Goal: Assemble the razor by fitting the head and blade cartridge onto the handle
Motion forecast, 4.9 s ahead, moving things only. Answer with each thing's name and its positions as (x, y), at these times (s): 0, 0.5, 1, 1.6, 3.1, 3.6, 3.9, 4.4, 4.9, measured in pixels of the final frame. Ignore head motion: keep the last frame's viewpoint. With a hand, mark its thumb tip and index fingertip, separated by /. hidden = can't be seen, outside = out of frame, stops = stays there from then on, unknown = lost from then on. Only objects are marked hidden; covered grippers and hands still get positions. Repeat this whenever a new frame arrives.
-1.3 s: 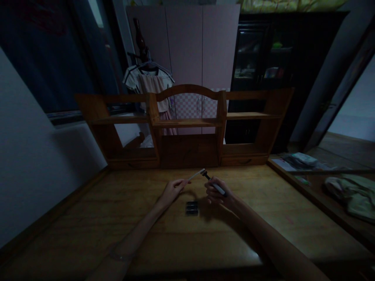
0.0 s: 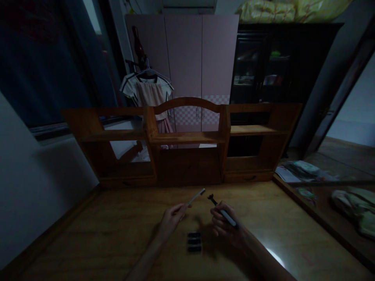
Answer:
white toothbrush: (190, 202) (194, 204) (191, 202) (193, 205) (196, 206) stops
left hand: (186, 205)/(190, 207) (189, 208)/(192, 208) (188, 207)/(190, 206) (189, 209)/(192, 209) (192, 211)/(196, 212) stops

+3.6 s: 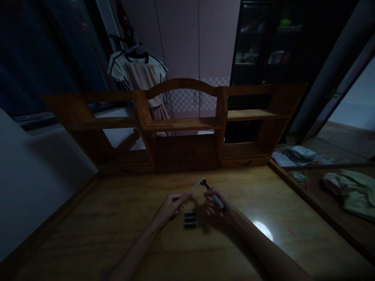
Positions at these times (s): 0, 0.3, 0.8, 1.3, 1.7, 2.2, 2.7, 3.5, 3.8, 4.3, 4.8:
black and silver razor handle: (214, 196) (218, 195) (217, 196) (215, 199) (213, 201) (217, 204) (217, 203) (215, 203) stops
right hand: (209, 192)/(216, 201) (210, 190)/(219, 199) (210, 191)/(221, 201) (209, 194)/(215, 204) (209, 197)/(211, 203) (205, 196)/(213, 203) (206, 197)/(214, 201) (205, 197)/(212, 202) (204, 197)/(211, 202) (204, 196)/(211, 203) (204, 196)/(208, 203)

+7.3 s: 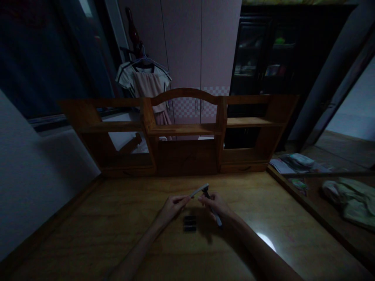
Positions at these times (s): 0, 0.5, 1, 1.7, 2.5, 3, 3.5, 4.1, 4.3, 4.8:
white toothbrush: (192, 195) (193, 194) (192, 195) (192, 194) (192, 193) (190, 192) (189, 193) (188, 193) (186, 192) (175, 192)
black and silver razor handle: (213, 208) (212, 208) (213, 207) (213, 206) (210, 203) (213, 203) (213, 203) (213, 204) (213, 204) (218, 198)
left hand: (189, 198)/(192, 198) (189, 198)/(192, 198) (189, 197)/(192, 198) (188, 197)/(191, 197) (188, 197)/(190, 197) (187, 195)/(189, 193) (186, 196)/(187, 194) (184, 195)/(186, 194) (183, 194)/(185, 193) (174, 196)/(178, 191)
right hand: (200, 198)/(204, 205) (198, 201)/(205, 206) (201, 195)/(207, 205) (202, 195)/(208, 205) (202, 195)/(205, 204) (204, 195)/(207, 202) (205, 194)/(207, 203) (204, 196)/(205, 205) (205, 195)/(205, 203) (211, 189)/(210, 196)

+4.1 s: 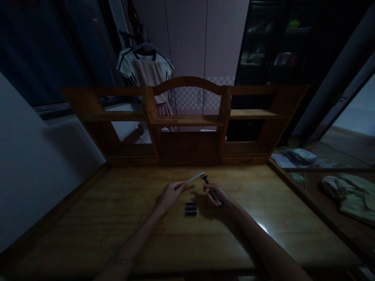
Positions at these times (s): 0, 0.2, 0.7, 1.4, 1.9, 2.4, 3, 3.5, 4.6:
white toothbrush: (189, 180) (187, 179) (177, 178) (166, 211) stops
black and silver razor handle: (213, 192) (213, 192) (218, 187) (219, 187) (219, 187) (218, 187) (219, 186) (219, 186) (210, 182)
razor blade cartridge: (190, 204) (190, 204) (190, 204) (190, 204) (190, 204) (192, 204) (192, 204) (194, 192) (191, 174)
left hand: (186, 183)/(187, 182) (184, 183)/(187, 182) (176, 184)/(180, 180) (185, 200)/(187, 201) (192, 204)/(193, 204) (191, 207)/(193, 203) (191, 207)/(190, 201) (194, 196)/(191, 196) (192, 178)/(191, 176)
right hand: (205, 184)/(205, 193) (206, 184)/(205, 191) (212, 178)/(210, 185) (214, 178)/(214, 184) (213, 178)/(214, 185) (213, 179)/(213, 185) (214, 178)/(215, 185) (215, 177)/(214, 185) (206, 183)/(206, 185)

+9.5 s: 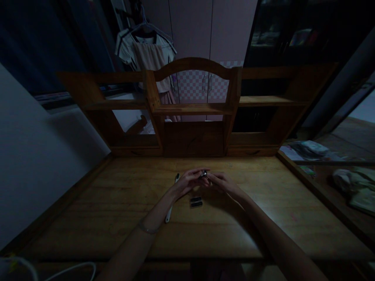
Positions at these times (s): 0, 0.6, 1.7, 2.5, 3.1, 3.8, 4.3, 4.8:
right hand: (210, 175)/(208, 184) (210, 178)/(214, 187) stops

